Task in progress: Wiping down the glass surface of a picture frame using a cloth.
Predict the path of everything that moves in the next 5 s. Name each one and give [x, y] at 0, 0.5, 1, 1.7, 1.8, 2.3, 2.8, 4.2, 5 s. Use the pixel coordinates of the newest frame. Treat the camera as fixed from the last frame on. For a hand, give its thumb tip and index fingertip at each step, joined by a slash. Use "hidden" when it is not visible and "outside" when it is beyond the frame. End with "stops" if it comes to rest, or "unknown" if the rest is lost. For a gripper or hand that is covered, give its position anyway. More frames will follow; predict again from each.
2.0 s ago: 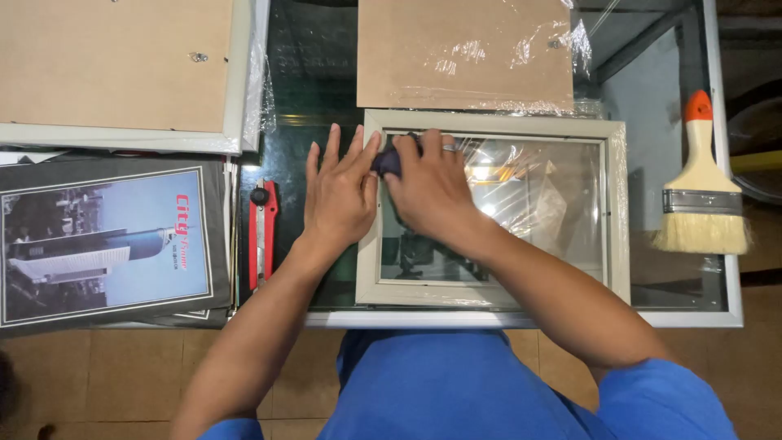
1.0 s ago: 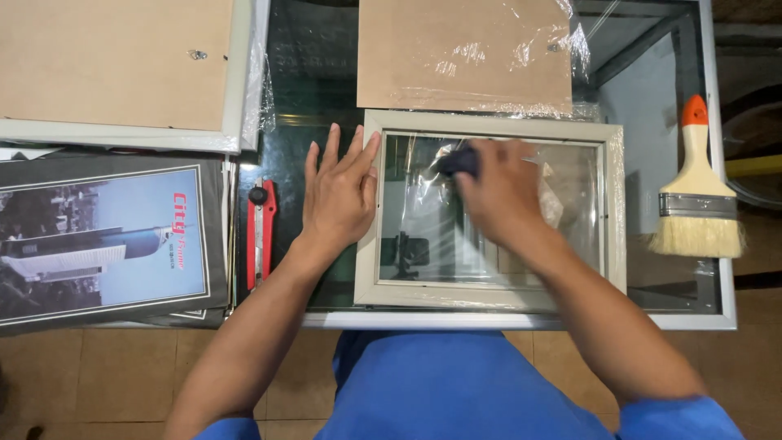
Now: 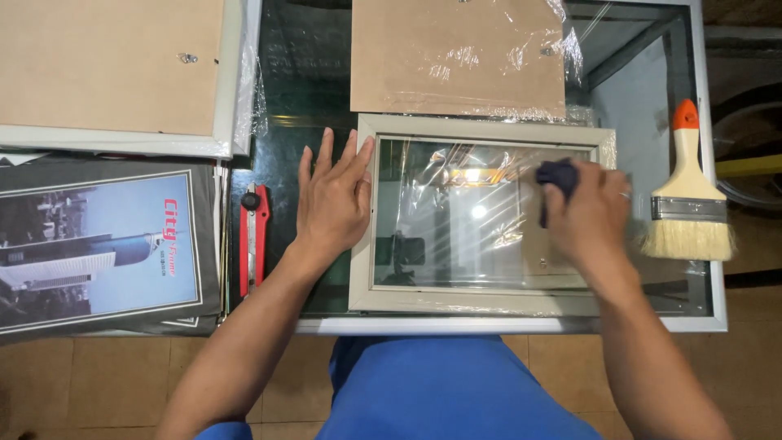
dark blue cloth: [557, 181] [387, 176] [563, 188] [441, 182] [507, 192] [431, 212] [540, 205] [554, 170] [396, 255]
left hand: [363, 176]/[372, 138] [363, 178]/[373, 139] [372, 107]/[364, 115] [379, 106]/[365, 120] stops
right hand: [547, 190]/[573, 164] [390, 190]/[390, 153] [559, 207]/[567, 171] [434, 206]/[441, 166] [501, 209]/[513, 171] [429, 247]/[426, 194] [528, 236]/[525, 205] [545, 198]/[559, 158] [418, 278]/[389, 239]

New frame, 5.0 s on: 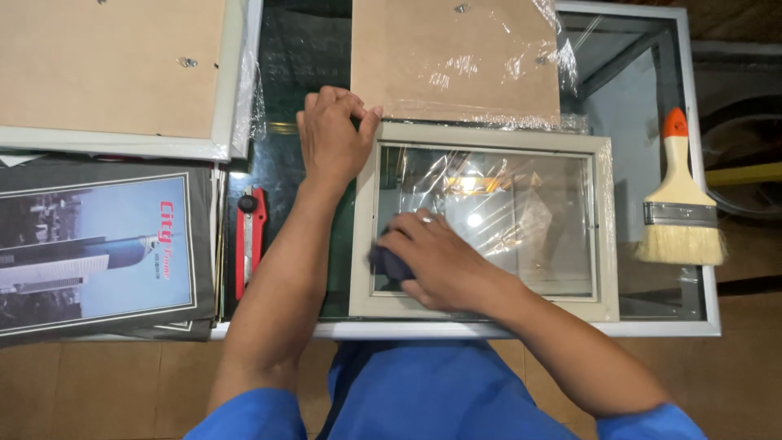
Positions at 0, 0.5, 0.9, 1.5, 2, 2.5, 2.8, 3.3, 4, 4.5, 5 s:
dark blue cloth: [391, 259] [524, 244] [462, 252] [393, 213] [407, 267] [444, 275] [463, 163] [466, 190] [468, 163] [463, 193] [477, 265]
right hand: [413, 282]/[384, 243] [534, 271]/[509, 230] [479, 285]/[455, 239] [413, 234]/[395, 195] [427, 296]/[406, 258] [461, 301]/[439, 261] [475, 175]/[469, 147] [479, 208]/[478, 180] [475, 184]/[476, 145] [477, 217]/[473, 178] [490, 293]/[477, 251]

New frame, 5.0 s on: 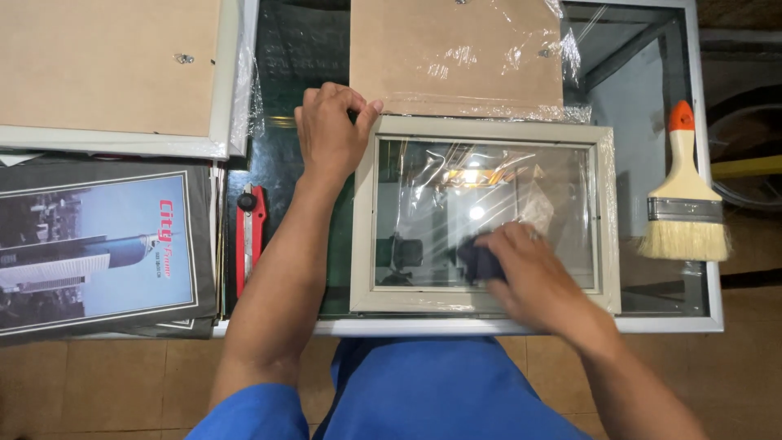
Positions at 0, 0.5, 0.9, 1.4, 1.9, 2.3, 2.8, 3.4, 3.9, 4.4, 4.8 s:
dark blue cloth: [480, 260] [506, 241] [528, 161] [519, 161] [546, 173] [557, 235] [424, 240] [397, 229] [515, 213] [497, 207] [410, 202]
right hand: [494, 288]/[480, 246] [515, 274]/[513, 236] [527, 187]/[534, 145] [520, 183]/[526, 146] [553, 197]/[556, 158] [555, 257]/[558, 228] [438, 266]/[428, 225] [406, 259]/[397, 216] [516, 234]/[529, 194] [504, 235]/[504, 193] [423, 226]/[419, 187]

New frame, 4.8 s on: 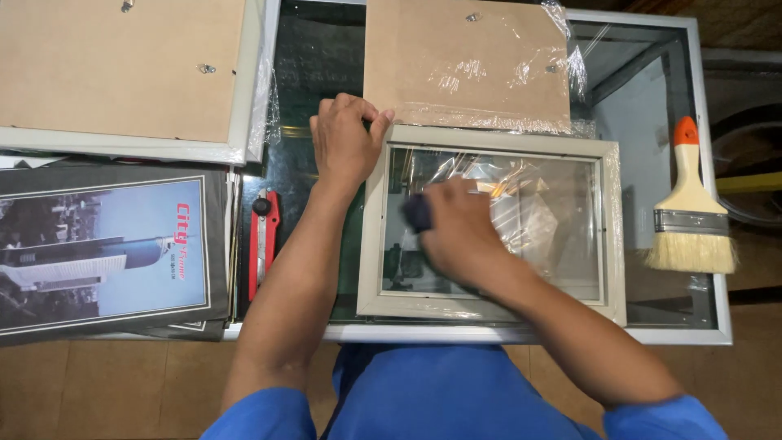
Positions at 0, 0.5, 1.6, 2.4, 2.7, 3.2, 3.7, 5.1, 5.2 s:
dark blue cloth: [419, 213] [547, 192] [389, 180] [515, 178] [519, 178] [521, 180] [525, 179] [467, 178] [561, 175]
right hand: [431, 237]/[427, 198] [545, 218]/[560, 180] [401, 202]/[402, 166] [514, 198]/[520, 163] [514, 203]/[522, 159] [515, 202]/[523, 159] [518, 201]/[525, 160] [476, 203]/[481, 167] [550, 197]/[576, 171]

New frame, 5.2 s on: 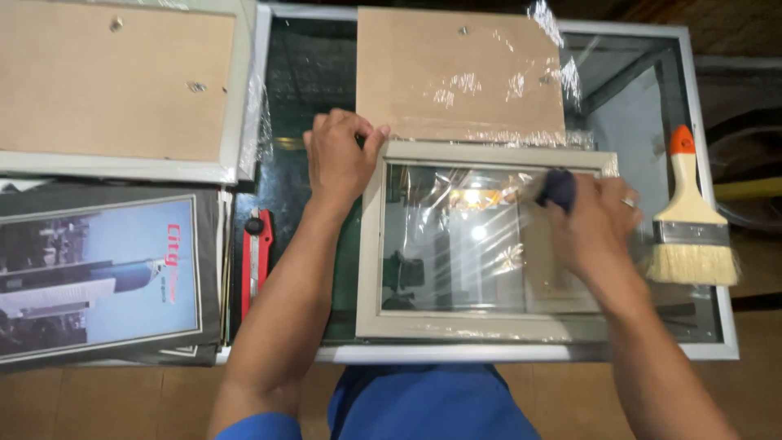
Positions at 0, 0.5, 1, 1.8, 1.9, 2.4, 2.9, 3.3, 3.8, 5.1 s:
dark blue cloth: [557, 189] [425, 210] [396, 210] [437, 187] [519, 183] [386, 189] [496, 196] [494, 187] [415, 268] [564, 224]
right hand: [547, 211]/[572, 185] [432, 235]/[434, 196] [402, 234]/[407, 195] [450, 210]/[452, 176] [518, 208]/[529, 175] [399, 213]/[397, 179] [488, 217]/[503, 184] [494, 211]/[504, 177] [431, 298]/[407, 255] [563, 251]/[572, 213]

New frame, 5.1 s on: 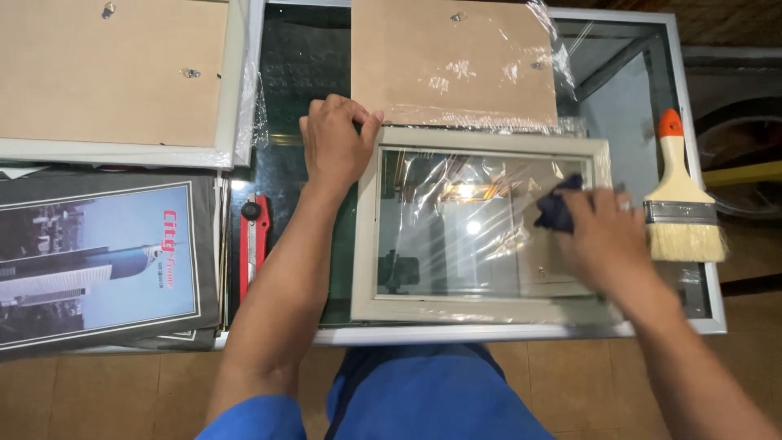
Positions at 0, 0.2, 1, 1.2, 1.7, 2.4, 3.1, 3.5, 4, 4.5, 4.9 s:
dark blue cloth: [560, 207] [441, 218] [473, 179] [410, 193] [425, 166] [437, 174] [529, 170] [417, 193] [431, 176] [542, 187] [386, 202]
left hand: [376, 116]/[367, 128] [379, 119]/[366, 130] [385, 139]/[365, 130] [376, 134]/[356, 127] stops
right hand: [560, 233]/[568, 196] [437, 238]/[454, 203] [473, 199]/[484, 153] [415, 213]/[406, 171] [407, 194]/[413, 159] [421, 201]/[417, 162] [508, 193]/[519, 155] [411, 225]/[396, 199] [426, 214]/[414, 175] [526, 210]/[520, 184] [389, 235]/[372, 208]

